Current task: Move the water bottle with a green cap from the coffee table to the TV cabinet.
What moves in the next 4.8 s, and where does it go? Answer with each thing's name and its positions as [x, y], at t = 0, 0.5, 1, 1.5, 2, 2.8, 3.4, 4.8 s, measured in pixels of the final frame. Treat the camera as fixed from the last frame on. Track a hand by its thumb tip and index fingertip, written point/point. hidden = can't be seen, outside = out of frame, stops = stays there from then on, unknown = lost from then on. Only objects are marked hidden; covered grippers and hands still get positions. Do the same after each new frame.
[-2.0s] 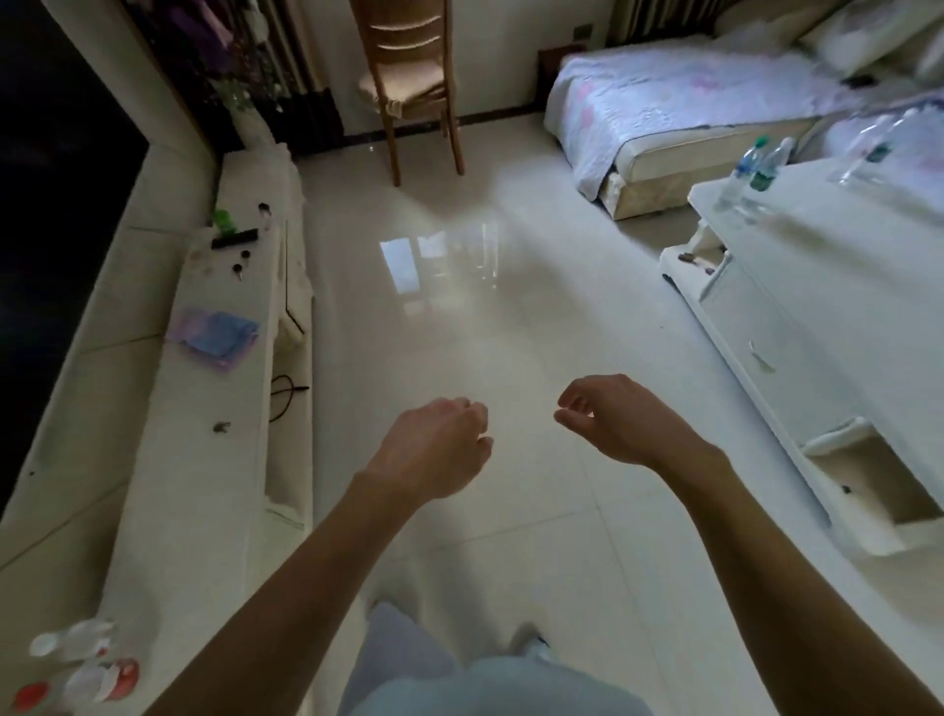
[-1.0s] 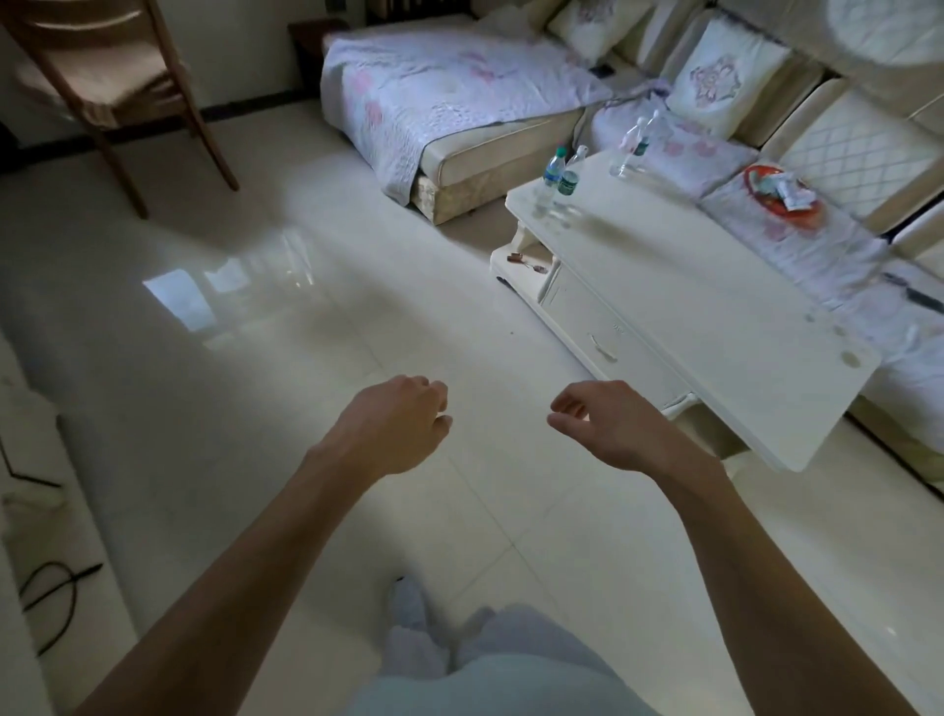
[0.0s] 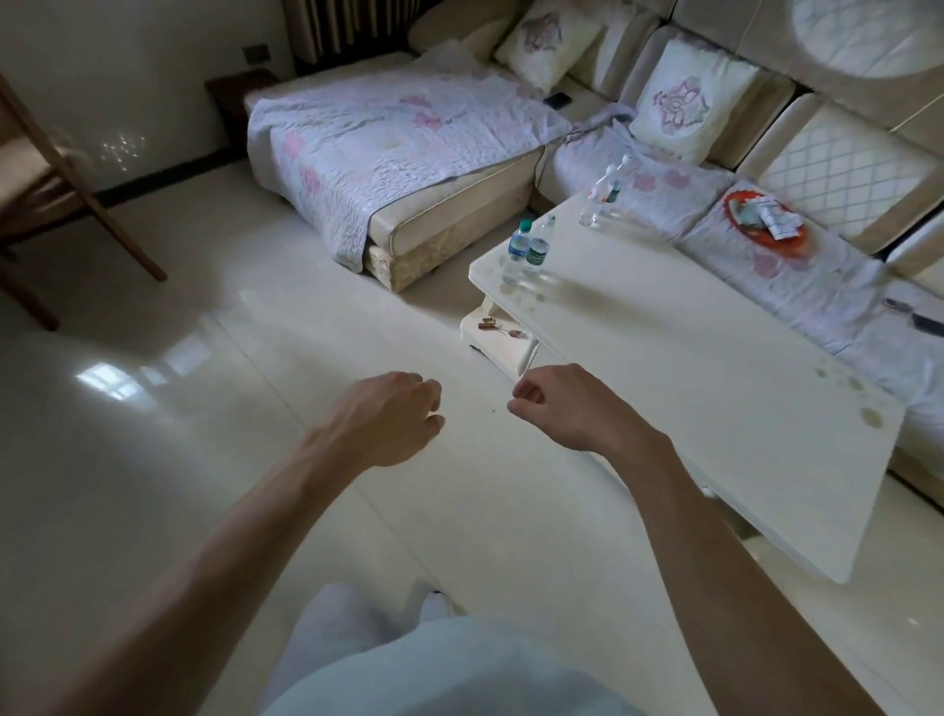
clear water bottle with green cap and blue label: [516, 250] [516, 250] [516, 250] [516, 250] [516, 250] [521, 238] [538, 145] [436, 488]
left hand: [444, 405]/[437, 397] [423, 262]/[417, 266] [419, 193]/[415, 199] [462, 160]/[457, 166] [490, 172]/[488, 182] [490, 175]/[487, 185] [498, 153]/[521, 147] [422, 434]/[453, 452]
right hand: [511, 400]/[516, 402] [470, 282]/[477, 292] [454, 206]/[460, 216] [498, 176]/[503, 183] [505, 215]/[520, 221] [512, 219]/[524, 235] [525, 124]/[555, 135] [442, 407]/[442, 485]

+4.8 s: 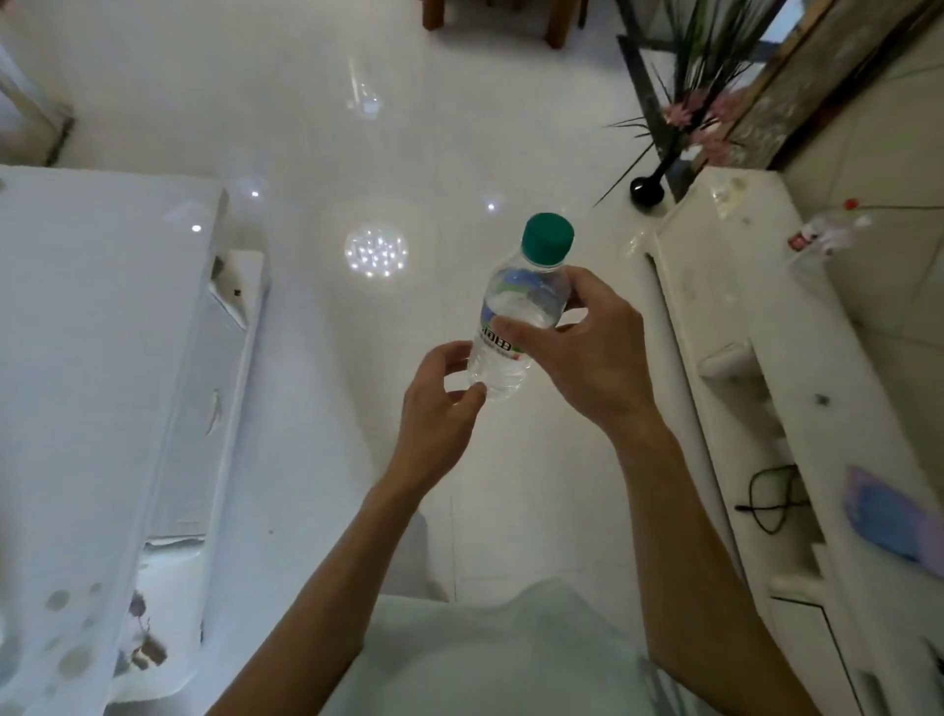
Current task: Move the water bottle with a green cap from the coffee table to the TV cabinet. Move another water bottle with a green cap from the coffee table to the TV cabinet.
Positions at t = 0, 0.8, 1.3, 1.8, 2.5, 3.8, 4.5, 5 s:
clear water bottle with green cap and blue label: [518, 312] [687, 169] [866, 133] [886, 132] [912, 128] [809, 222] stops
left hand: [485, 375]/[472, 342] [632, 203]/[634, 188] [805, 164]/[814, 149] [839, 149]/[839, 142] [878, 131]/[877, 133] [796, 216]/[793, 222] [801, 215]/[796, 220] [862, 143]/[858, 152]
right hand: [497, 311]/[537, 271] [683, 138]/[711, 139] [882, 98]/[906, 103] [898, 98]/[919, 109] [918, 97]/[942, 110] [816, 199]/[832, 211] [812, 209]/[829, 220] [918, 182]/[919, 189]

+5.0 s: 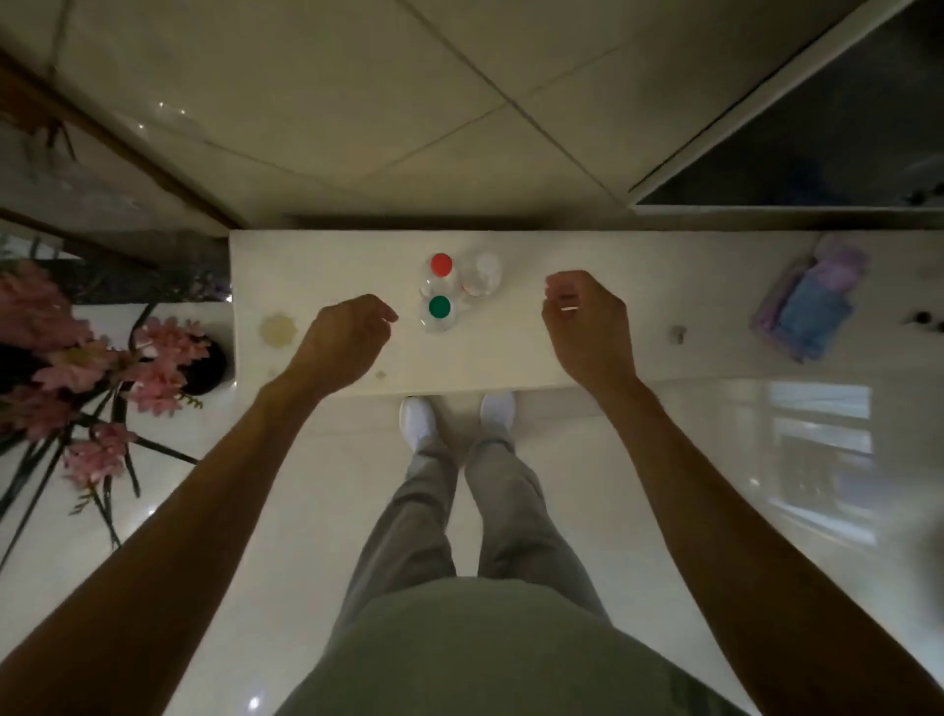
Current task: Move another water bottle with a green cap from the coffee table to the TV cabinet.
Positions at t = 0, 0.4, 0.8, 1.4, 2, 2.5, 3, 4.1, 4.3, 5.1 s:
left hand: [381, 320]/[394, 319] [570, 390]/[566, 373] outside/[880, 700] outside outside outside outside outside outside outside
right hand: [550, 300]/[550, 283] [705, 438]/[696, 423] outside outside outside outside outside outside outside outside

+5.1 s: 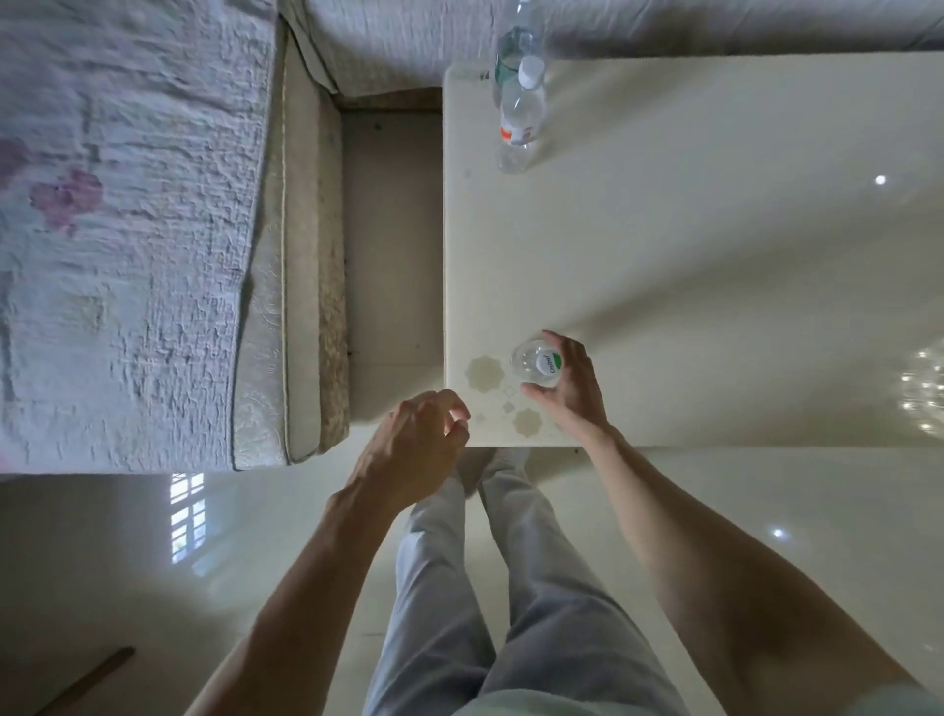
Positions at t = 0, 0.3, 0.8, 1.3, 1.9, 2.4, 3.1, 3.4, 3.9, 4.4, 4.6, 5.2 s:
clear water bottle with white-green cap and dark green label: [538, 362] [543, 360] [678, 429] outside outside outside outside outside outside outside outside outside
left hand: [460, 414]/[466, 411] [432, 404]/[441, 406] [444, 421]/[472, 419] outside outside outside outside outside outside outside outside outside
right hand: [524, 388]/[547, 336] [518, 375]/[553, 338] [641, 470]/[725, 421] unknown

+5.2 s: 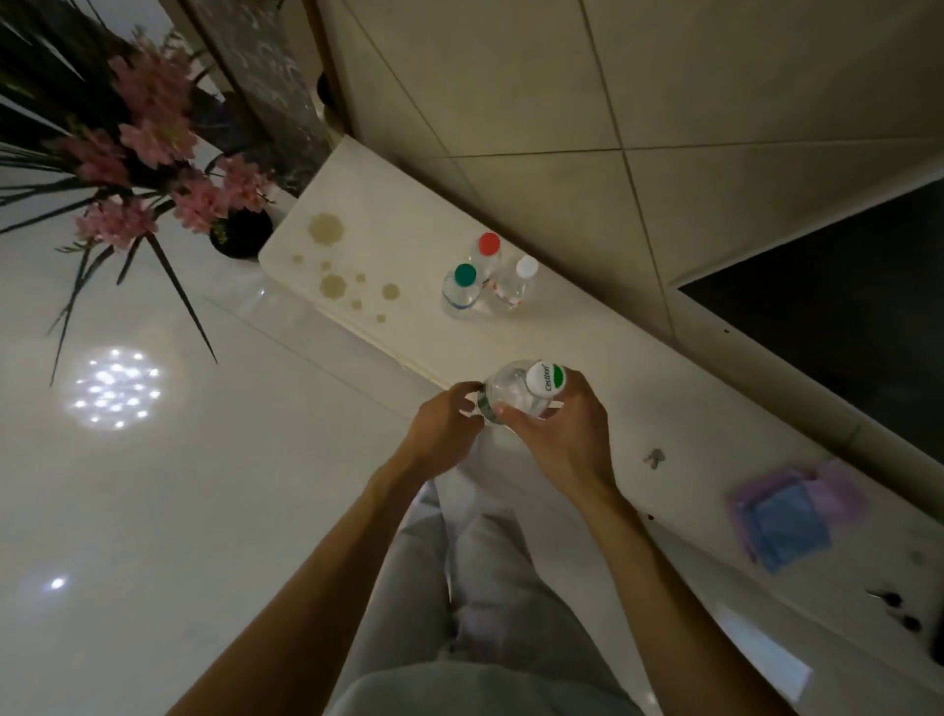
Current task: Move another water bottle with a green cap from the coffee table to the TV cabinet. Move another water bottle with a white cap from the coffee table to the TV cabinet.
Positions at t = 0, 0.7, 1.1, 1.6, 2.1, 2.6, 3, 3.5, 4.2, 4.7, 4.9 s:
clear water bottle with white-green cap and dark green label: [518, 391] [498, 323] [494, 316] [493, 316] [493, 316] [493, 316] [493, 316] hidden hidden hidden hidden
left hand: [482, 415]/[481, 384] [481, 337]/[481, 323] [482, 335]/[482, 322] [456, 337]/[475, 336] [549, 497]/[548, 492] outside outside outside outside outside outside
right hand: [494, 405]/[535, 369] [480, 320]/[515, 305] [487, 312]/[517, 300] [573, 338]/[580, 321] [695, 594]/[687, 581] outside outside outside outside outside outside

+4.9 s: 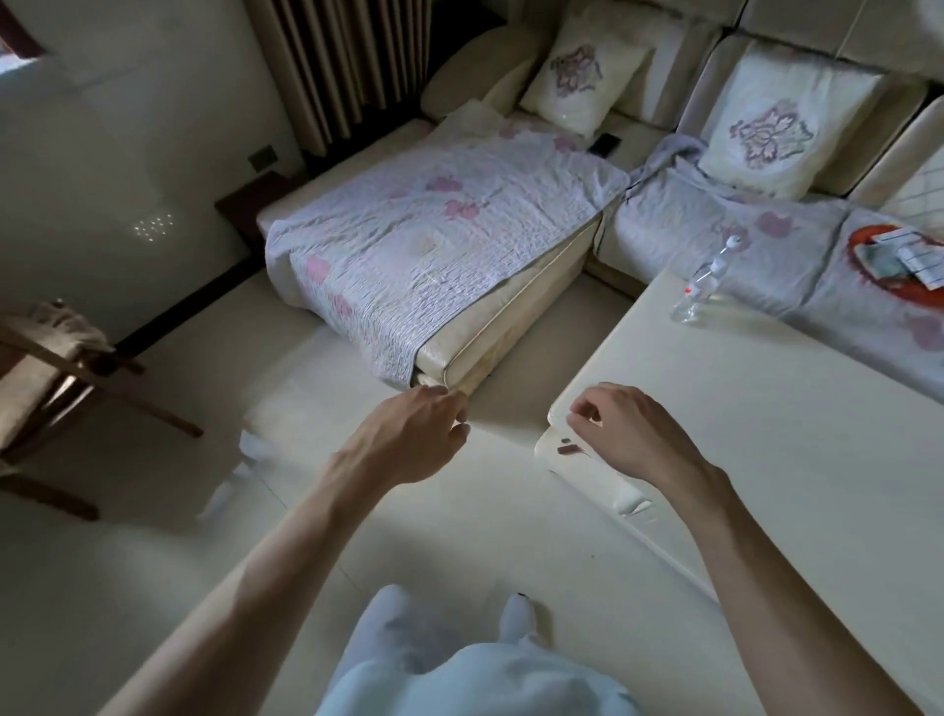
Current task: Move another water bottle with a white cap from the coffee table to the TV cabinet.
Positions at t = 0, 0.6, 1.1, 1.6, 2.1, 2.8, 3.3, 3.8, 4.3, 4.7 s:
clear water bottle with white cap and red label: [698, 292] [698, 292] [698, 292] [698, 292] [698, 292] [697, 299] [743, 247] [757, 325] [636, 561] [595, 702]
left hand: [469, 414]/[466, 409] [455, 240]/[451, 249] [503, 195]/[503, 202] [613, 179]/[608, 187] [679, 191]/[674, 200] [689, 218]/[687, 226] [712, 213]/[723, 219] [726, 291]/[759, 301] [619, 482]/[661, 515] [594, 586]/[627, 641]
right hand: [574, 415]/[581, 424] [523, 262]/[528, 274] [561, 230]/[569, 240] [642, 210]/[649, 219] [707, 228]/[713, 234] [687, 281]/[714, 293] [744, 212]/[765, 238] [767, 259]/[803, 301] [651, 469]/[656, 571] [628, 607]/outside

